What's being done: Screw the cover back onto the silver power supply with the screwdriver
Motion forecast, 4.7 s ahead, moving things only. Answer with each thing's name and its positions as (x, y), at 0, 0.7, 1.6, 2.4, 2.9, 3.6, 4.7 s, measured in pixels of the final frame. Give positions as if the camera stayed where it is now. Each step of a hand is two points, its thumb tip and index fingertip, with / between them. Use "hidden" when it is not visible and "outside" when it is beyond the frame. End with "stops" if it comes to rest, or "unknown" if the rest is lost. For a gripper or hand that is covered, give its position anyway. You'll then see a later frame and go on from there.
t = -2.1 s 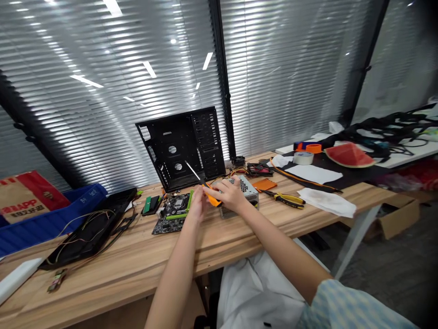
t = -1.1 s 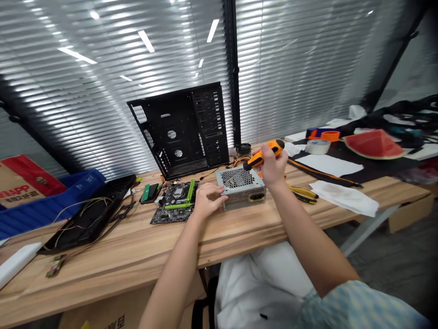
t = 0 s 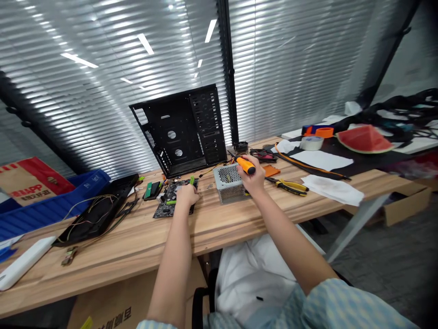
orange and black screwdriver: (243, 164) (250, 162) (253, 161) (255, 164) (254, 165) (252, 161) (241, 152)
left hand: (200, 196)/(197, 197) (204, 192)/(205, 194) (221, 187)/(220, 187) (219, 184)/(218, 183) (215, 180)/(214, 179) (216, 180)/(216, 180) (212, 178)/(212, 177)
right hand: (238, 166)/(242, 157) (247, 161)/(249, 158) (260, 148)/(254, 157) (272, 150)/(260, 159) (270, 154)/(258, 161) (262, 147)/(257, 159) (243, 137)/(246, 151)

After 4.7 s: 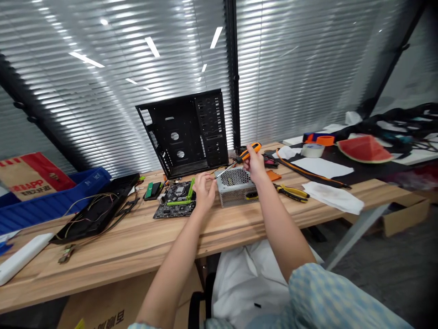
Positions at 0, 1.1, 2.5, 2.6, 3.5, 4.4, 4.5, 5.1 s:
orange and black screwdriver: (244, 156) (249, 153) (232, 153) (229, 152) (213, 154) stops
left hand: (215, 180)/(214, 179) (227, 196)/(223, 189) (228, 196)/(222, 190) (228, 196)/(222, 190) (227, 195)/(220, 192) (220, 181)/(223, 184) stops
right hand: (247, 142)/(249, 155) (251, 139)/(249, 147) (226, 141)/(230, 146) (224, 142)/(226, 148) (213, 149)/(206, 150) (220, 160)/(213, 157) (219, 162)/(213, 158) (221, 165)/(218, 159)

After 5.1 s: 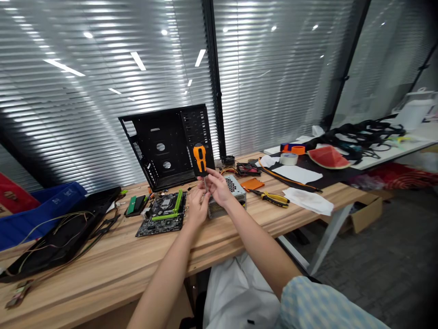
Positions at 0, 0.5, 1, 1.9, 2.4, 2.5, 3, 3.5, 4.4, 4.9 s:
right hand: (208, 176)/(205, 170) (203, 183)/(206, 173) (207, 181)/(203, 176) (205, 181)/(202, 183) (200, 185)/(206, 184) (200, 185)/(207, 184) (203, 182)/(202, 181) (200, 185)/(205, 183) (201, 184)/(200, 183) (199, 185)/(205, 186)

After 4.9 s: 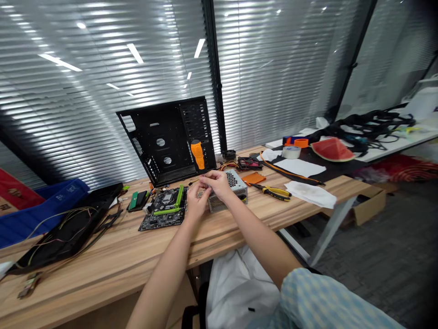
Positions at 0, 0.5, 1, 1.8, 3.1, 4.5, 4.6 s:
right hand: (199, 180)/(205, 180) (205, 172)/(204, 174) (206, 172)/(205, 172) (204, 174)/(205, 169) (208, 171)/(205, 169) stops

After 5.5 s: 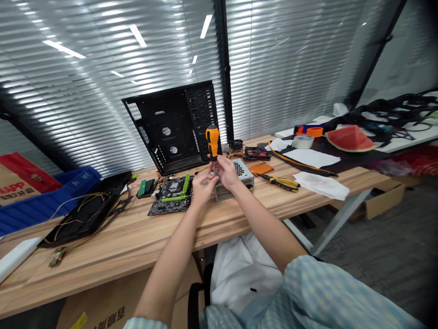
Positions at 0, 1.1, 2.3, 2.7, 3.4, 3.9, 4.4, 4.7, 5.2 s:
orange and black screwdriver: (213, 148) (223, 150) (218, 149) stops
left hand: (218, 177)/(216, 180) (192, 186)/(195, 186) (189, 188)/(194, 187) (200, 185)/(204, 185) stops

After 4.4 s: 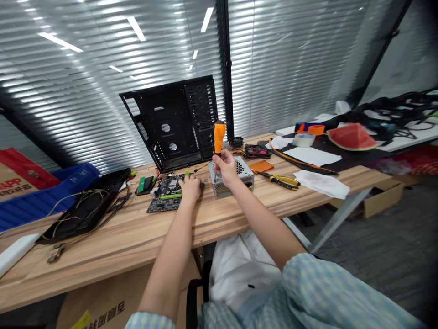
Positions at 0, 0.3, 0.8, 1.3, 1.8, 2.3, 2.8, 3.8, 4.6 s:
orange and black screwdriver: (219, 145) (218, 145) (219, 145) (217, 145) (220, 145) (219, 145) (230, 141) (228, 143) (228, 146)
left hand: (201, 183)/(201, 185) (199, 183)/(201, 185) (201, 183)/(201, 184) (202, 178)/(203, 179) (205, 173)/(205, 176) (205, 171)/(204, 174) stops
right hand: (212, 155)/(219, 157) (212, 156)/(216, 155) (218, 154)/(212, 153) (211, 155)/(218, 155) (213, 154)/(219, 153) (215, 154)/(217, 150) (221, 150)/(222, 144) (219, 151)/(220, 144) (214, 154)/(221, 151)

